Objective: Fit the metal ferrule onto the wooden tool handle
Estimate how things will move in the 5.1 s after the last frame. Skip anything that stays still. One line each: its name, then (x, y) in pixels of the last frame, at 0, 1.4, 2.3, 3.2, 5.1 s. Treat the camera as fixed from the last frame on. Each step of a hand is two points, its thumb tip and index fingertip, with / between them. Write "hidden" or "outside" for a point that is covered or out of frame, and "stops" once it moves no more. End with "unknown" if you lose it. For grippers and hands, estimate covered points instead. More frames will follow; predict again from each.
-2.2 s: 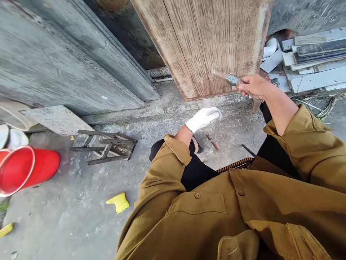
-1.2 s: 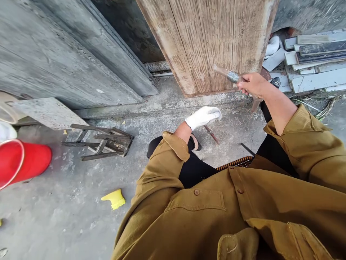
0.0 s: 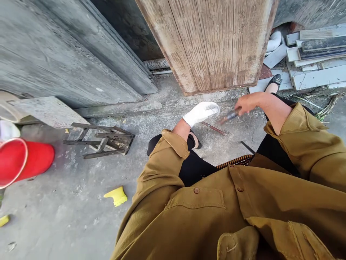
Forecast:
forked wooden handle wrapped with wire: (237, 113) (242, 70) (232, 105) (232, 94) (236, 101)
left hand: (218, 111)/(218, 115) (221, 107)/(218, 112) (214, 106)/(213, 109) (217, 109)/(216, 113) (214, 109)/(213, 113)
right hand: (239, 114)/(240, 114) (237, 77)/(241, 80) (226, 110)/(228, 107) (234, 101)/(234, 103) (235, 108)/(238, 105)

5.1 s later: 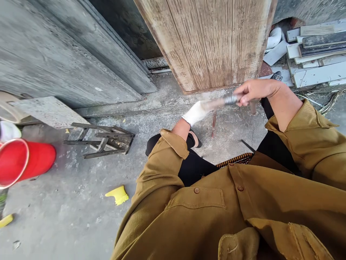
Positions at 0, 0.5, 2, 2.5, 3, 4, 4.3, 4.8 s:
forked wooden handle wrapped with wire: (236, 99) (236, 95) (232, 115) (239, 106) (232, 105) (230, 100) (235, 94) (231, 108)
small reddish-brown stick: (214, 124) (211, 128) (207, 130) (205, 130) (213, 121) (209, 124) (209, 126) (210, 129)
left hand: (214, 107)/(213, 111) (220, 116)/(220, 120) (217, 108)/(216, 112) (219, 112)/(218, 115) (215, 108)/(215, 111) (216, 109)/(214, 113) stops
right hand: (234, 106)/(238, 103) (238, 101)/(241, 100) (234, 120)/(236, 119) (242, 106)/(246, 106) (234, 107)/(235, 110) (230, 107)/(230, 107) (235, 101)/(237, 99) (233, 113)/(233, 113)

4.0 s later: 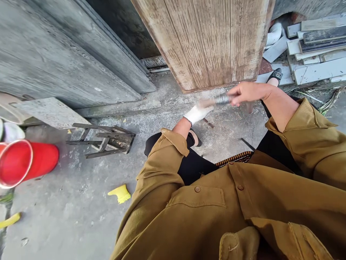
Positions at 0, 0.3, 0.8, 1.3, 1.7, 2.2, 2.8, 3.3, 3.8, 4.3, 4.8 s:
forked wooden handle wrapped with wire: (228, 98) (234, 92) (229, 106) (238, 98) (232, 115) (233, 105) (230, 78) (230, 124) (235, 72) (233, 125) (232, 79)
left hand: (215, 107)/(213, 112) (217, 109)/(217, 113) (215, 110)/(214, 113) (219, 109)/(217, 113) (204, 101)/(206, 104) (219, 114)/(219, 118) (219, 110)/(219, 114) (219, 113)/(217, 117) (220, 112)/(220, 117) (219, 112)/(216, 116) (220, 111)/(219, 116)
right hand: (229, 105)/(229, 106) (234, 99)/(236, 97) (232, 112)/(232, 112) (240, 102)/(242, 101) (236, 121)/(237, 119) (235, 109)/(235, 108) (225, 85)/(232, 86) (237, 130)/(237, 126) (235, 80)/(239, 81) (239, 125)/(239, 125) (228, 87)/(237, 89)

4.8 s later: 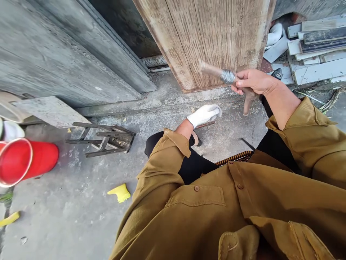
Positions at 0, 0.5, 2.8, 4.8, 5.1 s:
forked wooden handle wrapped with wire: (233, 79) (233, 123) (234, 91) hidden (236, 78)
small reddish-brown stick: (205, 125) hidden (204, 129) (205, 131) (210, 135)
left hand: (220, 110)/(219, 115) (222, 117)/(219, 120) (219, 104)/(216, 110) (214, 104)/(214, 109) (222, 112)/(220, 117)
right hand: (229, 86)/(237, 89) (238, 127)/(239, 124) (232, 101)/(237, 98) unknown

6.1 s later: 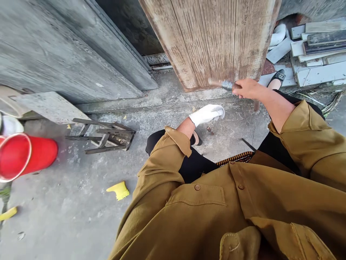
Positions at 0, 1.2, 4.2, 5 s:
forked wooden handle wrapped with wire: (233, 87) (237, 111) (236, 139) (237, 131)
small reddish-brown stick: (210, 130) (210, 125) (219, 133) (217, 134)
left hand: (224, 113)/(222, 118) (219, 108)/(217, 112) (219, 124)/(219, 127) (219, 122)/(220, 126)
right hand: (230, 94)/(234, 94) (242, 112)/(243, 110) (244, 141)/(243, 140) (243, 131)/(243, 131)

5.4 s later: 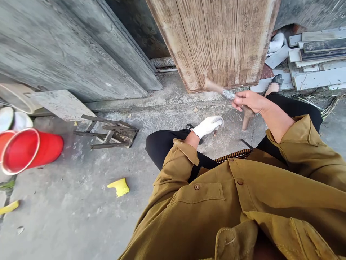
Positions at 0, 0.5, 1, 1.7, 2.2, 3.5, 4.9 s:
forked wooden handle wrapped with wire: (234, 97) (239, 127) (233, 98) (233, 126) (234, 96) (236, 132) (230, 114)
right hand: (230, 105)/(235, 106) (244, 130)/(245, 128) (231, 106)/(236, 106) (240, 131)/(238, 129) (233, 102)/(235, 103) (242, 134)/(242, 133) (232, 123)/(234, 120)

